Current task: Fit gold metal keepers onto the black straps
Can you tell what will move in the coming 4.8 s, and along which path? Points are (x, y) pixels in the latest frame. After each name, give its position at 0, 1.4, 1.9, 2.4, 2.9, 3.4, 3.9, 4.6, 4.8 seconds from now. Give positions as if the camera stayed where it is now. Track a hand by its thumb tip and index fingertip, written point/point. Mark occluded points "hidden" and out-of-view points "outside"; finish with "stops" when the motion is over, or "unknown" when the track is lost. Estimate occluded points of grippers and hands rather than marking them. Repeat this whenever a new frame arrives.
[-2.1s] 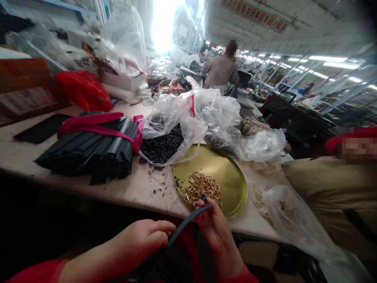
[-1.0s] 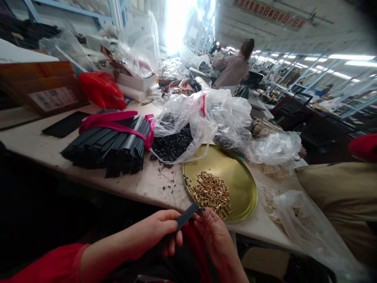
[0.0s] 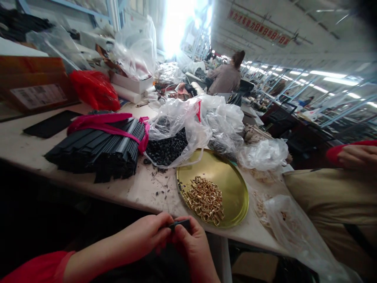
black strap: (174, 226) hidden (175, 224) (174, 217) (167, 227) (162, 213) (146, 179) (157, 181) (163, 193)
gold metal buckle: hidden hidden (181, 218) (172, 216) (167, 226) (159, 210) hidden hidden hidden

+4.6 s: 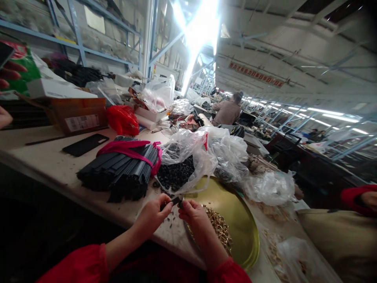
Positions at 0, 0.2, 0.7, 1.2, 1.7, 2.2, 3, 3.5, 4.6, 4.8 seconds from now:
black strap: (169, 204) (174, 218) (177, 228) (171, 245) (172, 257) (171, 245) (159, 219) stops
black strap: hidden hidden hidden hidden hidden hidden hidden (130, 231) (162, 209) (168, 221)
gold metal buckle: hidden hidden (178, 231) (181, 244) hidden hidden hidden (184, 216) hidden hidden
left hand: (174, 203)/(171, 209) (179, 218)/(175, 226) (178, 232)/(182, 224) (177, 246)/(171, 246) (179, 262)/(178, 259) (172, 247)/(168, 261) (139, 170)/(137, 168) (131, 244)/(128, 241) (164, 212)/(166, 219) (170, 223)/(171, 234)
right hand: (183, 198)/(181, 206) (187, 213)/(187, 220) (189, 226)/(183, 229) (183, 248)/(179, 252) (181, 252)/(179, 255) (179, 241)/(174, 243) (188, 221)/(183, 208) (179, 227)/(181, 212) (178, 195)/(179, 203) (185, 212)/(185, 211)

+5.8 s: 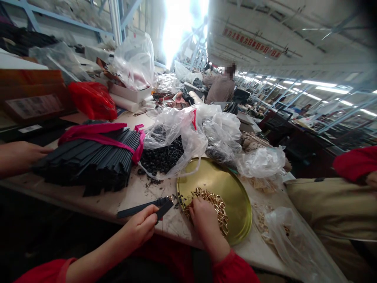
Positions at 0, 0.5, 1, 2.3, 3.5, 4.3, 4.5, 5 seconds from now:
black strap: (159, 213) (167, 212) (153, 218) (155, 243) (140, 196) (150, 229) (149, 236) (149, 234)
gold metal buckle: hidden (183, 203) (166, 217) (152, 243) hidden hidden hidden hidden
left hand: (162, 214)/(160, 221) (178, 215)/(178, 212) (168, 223)/(167, 224) (157, 248)/(152, 257) (145, 196)/(144, 203) (154, 229)/(152, 239) (156, 237)/(153, 247) (154, 232)/(156, 243)
right hand: (195, 205)/(193, 208) (182, 205)/(183, 209) (173, 228)/(174, 207) (166, 235)/(164, 244) (163, 169)/(159, 171) (158, 228)/(155, 226) (165, 230)/(160, 223) (160, 231)/(157, 221)

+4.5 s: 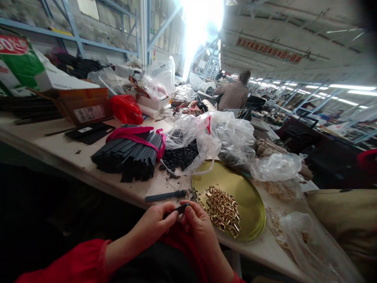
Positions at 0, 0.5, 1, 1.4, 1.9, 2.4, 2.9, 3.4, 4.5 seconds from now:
black strap: (174, 211) (173, 210) (174, 207) (171, 213) (174, 219) (174, 228) (175, 225) (171, 214) (168, 184)
gold metal buckle: hidden hidden (175, 209) (180, 215) (191, 219) hidden hidden hidden hidden
left hand: (179, 212)/(177, 221) (177, 211)/(178, 220) (175, 213)/(181, 205) (176, 216)/(173, 214) (178, 223)/(177, 223) (178, 233)/(178, 230) (175, 230)/(170, 235) (174, 216)/(172, 225) (160, 238)/(161, 233)
right hand: (187, 206)/(182, 204) (183, 210)/(178, 204) (181, 208)/(180, 211) (182, 215)/(176, 219) (182, 215)/(186, 214) (178, 233)/(178, 236) (179, 227)/(178, 229) (178, 212)/(174, 212) (154, 208)/(155, 218)

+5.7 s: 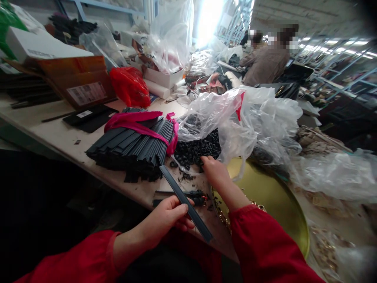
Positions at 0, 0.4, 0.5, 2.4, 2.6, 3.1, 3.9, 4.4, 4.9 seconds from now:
black strap: (186, 203) (190, 250) (189, 238) (201, 244) (199, 231) (210, 230) (194, 256) (194, 253) (190, 261)
gold metal buckle: hidden hidden hidden hidden hidden (229, 224) (194, 258) (194, 252) hidden
left hand: (192, 207)/(193, 205) (189, 230)/(200, 220) (186, 236)/(201, 230) (203, 254)/(202, 246) (200, 234)/(198, 238) (215, 232)/(208, 243) (201, 269)/(195, 267) (202, 265)/(190, 263) (196, 270)/(187, 274)
right hand: (206, 165)/(201, 162) (211, 167)/(206, 163) (212, 168)/(207, 166) (221, 238)/(215, 242) (244, 214)/(244, 216) (226, 230)/(231, 236) (205, 264)/(203, 246) (205, 250)/(199, 248) (198, 265)/(196, 260)

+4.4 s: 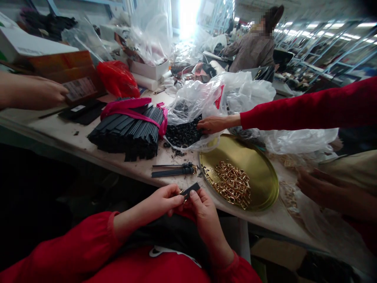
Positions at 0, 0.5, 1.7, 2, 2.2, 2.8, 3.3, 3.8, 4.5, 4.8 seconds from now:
black strap: (183, 195) (181, 199) (175, 165) (167, 160) (174, 162) (177, 189) (181, 185) (177, 190) (181, 204) (182, 196)
gold metal buckle: (183, 194) hidden hidden hidden hidden hidden (186, 183) (183, 187) (194, 210) (194, 197)
left hand: (188, 198)/(181, 202) (184, 203)/(179, 209) (176, 169)/(178, 169) (171, 158)/(170, 165) (175, 161)/(175, 167) (182, 190)/(184, 198) (184, 185)/(190, 188) (182, 190)/(180, 185) (185, 211)/(185, 209) (187, 202)/(189, 196)
right hand: (191, 192)/(188, 194) (185, 198)/(185, 199) (184, 147)/(183, 151) (183, 145)/(181, 146) (182, 153)/(181, 160) (187, 187)/(184, 183) (189, 181)/(184, 178) (190, 189)/(184, 188) (186, 207)/(184, 205) (187, 195)/(181, 197)

